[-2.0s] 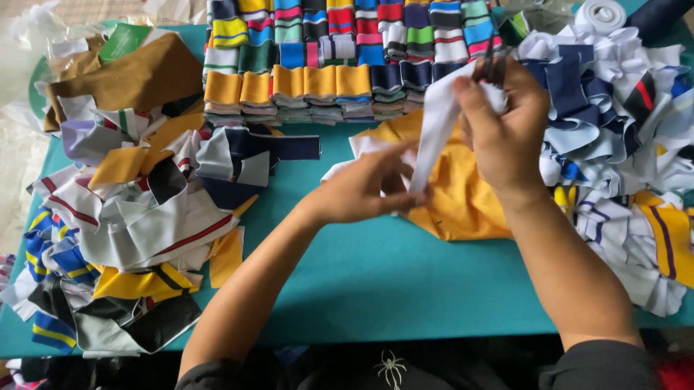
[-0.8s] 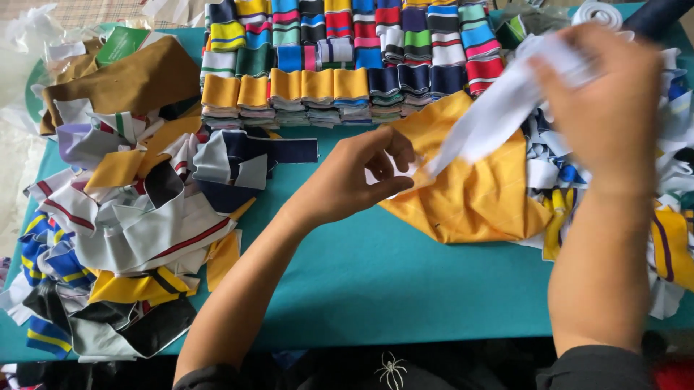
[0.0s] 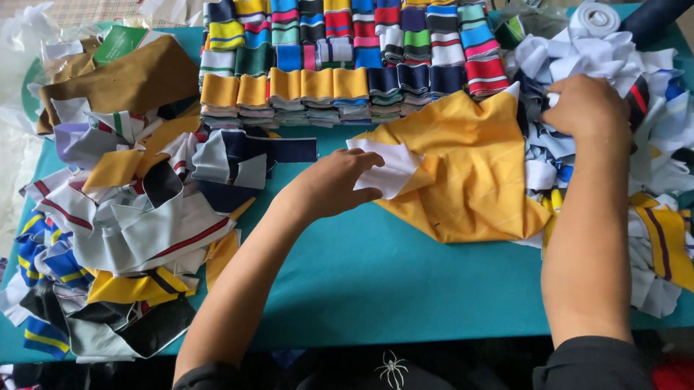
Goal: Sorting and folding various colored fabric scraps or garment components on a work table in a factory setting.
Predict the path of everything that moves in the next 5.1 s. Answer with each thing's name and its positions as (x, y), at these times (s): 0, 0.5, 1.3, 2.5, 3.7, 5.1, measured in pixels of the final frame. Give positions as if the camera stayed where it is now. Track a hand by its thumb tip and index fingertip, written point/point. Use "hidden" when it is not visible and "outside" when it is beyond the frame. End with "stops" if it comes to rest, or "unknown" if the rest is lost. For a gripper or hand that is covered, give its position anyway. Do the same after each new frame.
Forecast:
yellow fabric piece with white edges: (461, 171) (449, 180) (355, 186) (371, 194) (380, 153) (439, 145)
thread snips with white wrapped handle: (553, 100) (528, 122) (495, 126) (450, 166) (537, 88) (636, 32)
navy and pale blue fabric strip: (534, 108) (530, 165) (474, 208) (467, 210) (489, 192) (489, 192)
left hand: (377, 196)/(382, 167) (378, 182)/(381, 145) (257, 57)/(300, 76) (336, 169)/(325, 172) (317, 150)/(273, 158) (306, 189)/(323, 173)
right hand: (545, 113)/(549, 90) (506, 149)/(540, 142) (477, 153)/(489, 132) (469, 180)/(461, 170) (513, 119)/(530, 116) (598, 32)/(612, 28)

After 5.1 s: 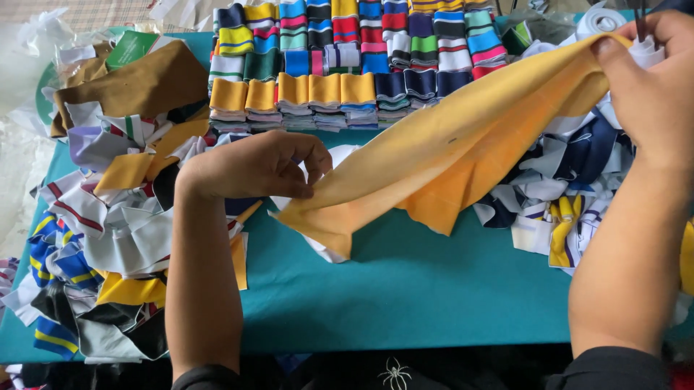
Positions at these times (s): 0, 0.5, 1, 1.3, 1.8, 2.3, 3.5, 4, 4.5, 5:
yellow fabric piece with white edges: (445, 152) (440, 151) (422, 168) (398, 182) (374, 164) (381, 166) (337, 144) (323, 139) (293, 89) (346, 138)
thread snips with white wrapped handle: (643, 39) (627, 41) (554, 70) (471, 82) (469, 84) (445, 95) (432, 106) (415, 130) (386, 144) (547, 62)
left hand: (311, 194)/(328, 178) (314, 172)/(318, 161) (362, 168)/(364, 112) (436, 141)/(422, 140) (376, 134)/(388, 122) (381, 93)/(381, 109) (220, 13)/outside (280, 40)/(301, 53) (123, 85)/(138, 45) (120, 37)/(140, 58)
right hand: (604, 39)/(619, 35) (593, 40)/(604, 33) (512, 67)/(504, 65) (421, 99)/(429, 89) (422, 107)/(422, 96) (412, 121)/(410, 112) (428, 122)/(423, 122) (381, 162)/(375, 134) (358, 172)/(352, 158) (501, 100)/(489, 62)

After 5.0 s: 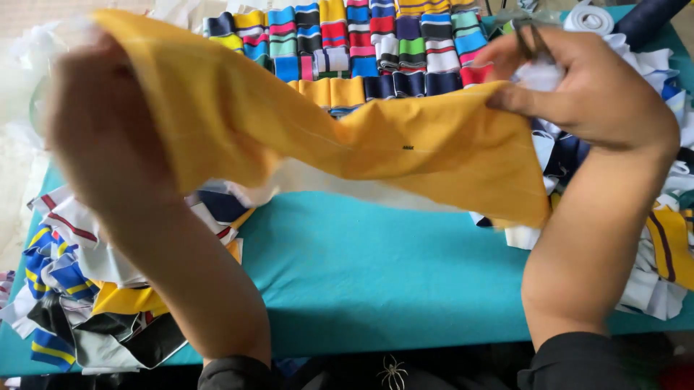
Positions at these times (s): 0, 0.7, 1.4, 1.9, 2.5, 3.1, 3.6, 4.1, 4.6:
yellow fabric piece with white edges: (336, 141) (362, 170) (375, 178) (361, 192) (374, 204) (385, 182) (374, 131) (383, 144) (401, 142)
thread snips with white wrapped handle: (535, 60) (450, 199) (542, 114) (540, 182) (523, 175) (513, 151) (433, 142) (421, 173) (396, 171)
left hand: (105, 47)/(126, 67) (236, 31)/(239, 70) (238, 150)/(271, 158) (182, 190)/(202, 200) (299, 211)/(296, 241) (294, 191)/(307, 189) (317, 68)/(324, 77) (343, 155)/(334, 158) (359, 151)/(352, 176)
right hand: (490, 98)/(477, 61) (453, 218)/(456, 211) (521, 110)/(517, 99) (527, 193)/(516, 179) (505, 180)/(511, 169) (522, 159)/(515, 128) (410, 143)/(413, 130) (415, 186)/(420, 168) (372, 176)/(381, 175)

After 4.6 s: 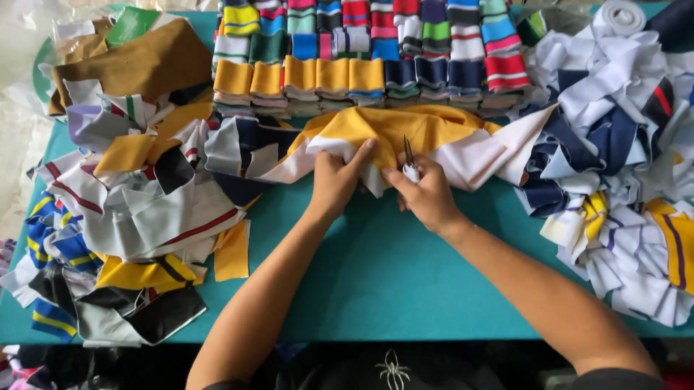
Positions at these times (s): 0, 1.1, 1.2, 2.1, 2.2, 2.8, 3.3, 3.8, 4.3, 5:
thread snips with white wrapped handle: (410, 165) (413, 165) (414, 165) (399, 175) (391, 183) (395, 183) stops
left hand: (374, 142)/(364, 167) (370, 150)/(380, 133) (376, 152)/(373, 135) (358, 139)/(349, 112) (357, 140)/(348, 110) (380, 160)/(377, 124) (387, 167)/(380, 128) stops
right hand: (385, 169)/(393, 168) (391, 162)/(388, 148) (390, 164)/(387, 143) (387, 177)/(389, 158) (378, 183)/(374, 174) (399, 158)/(393, 197) (401, 158)/(400, 193) (404, 156)/(398, 192) (404, 159)/(394, 189) (400, 160)/(399, 194)

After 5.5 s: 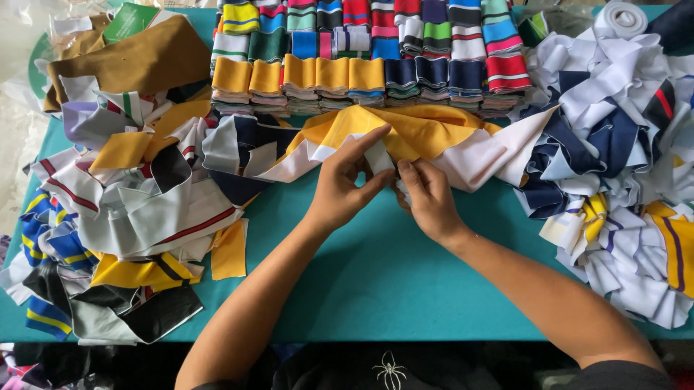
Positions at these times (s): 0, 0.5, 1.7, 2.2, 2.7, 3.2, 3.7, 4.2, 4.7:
yellow fabric piece with white edges: (412, 134) (413, 134) (413, 136) (414, 136) (412, 137) (393, 142) (396, 137) (399, 136) (381, 125)
thread snips with white wrapped handle: (399, 181) (399, 181) (401, 178) (404, 177) (402, 176) (416, 161) (435, 134) (451, 132) (470, 115)
left hand: (391, 173)/(382, 124) (390, 173)/(377, 121) (396, 184)/(387, 128) (399, 187)/(392, 127) (400, 190)/(390, 127) (326, 124)/(338, 106) (336, 149)/(341, 116) (366, 163)/(357, 107) (291, 131)/(286, 77)
right hand: (401, 158)/(403, 194) (399, 156)/(403, 195) (402, 159)/(405, 195) (411, 159)/(406, 191) (403, 154)/(405, 194) (380, 168)/(402, 136) (431, 134)/(424, 124) (444, 131)/(437, 124) (471, 128)/(453, 107)

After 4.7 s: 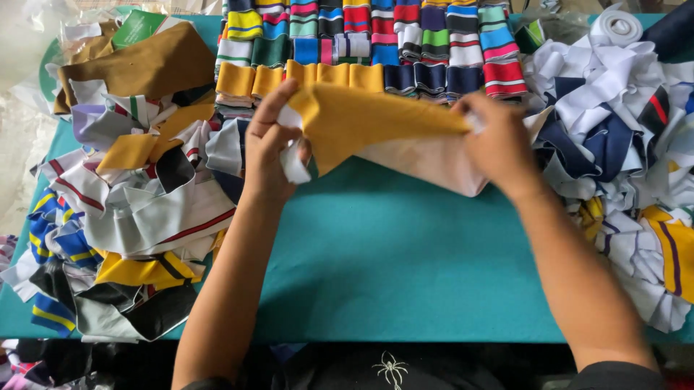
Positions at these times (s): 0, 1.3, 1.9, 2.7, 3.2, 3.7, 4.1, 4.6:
yellow fabric piece with white edges: (385, 128) (421, 137) (421, 133) stops
thread snips with white wrapped handle: (473, 119) (397, 175) (400, 172) (398, 172) (400, 173) (406, 174) stops
left hand: (297, 133)/(293, 81) (368, 147)/(359, 106) (388, 162)/(376, 101) (390, 161)/(376, 98) (391, 165)/(378, 100) (397, 178)/(389, 112) (397, 177)/(390, 108) (401, 185)/(397, 113)
right hand: (474, 132)/(456, 111) (403, 159)/(382, 170) (406, 151)/(399, 192) (402, 153)/(400, 185) (405, 150)/(408, 186) (403, 148)/(411, 186) (408, 147)/(412, 185) (411, 137)/(416, 173)

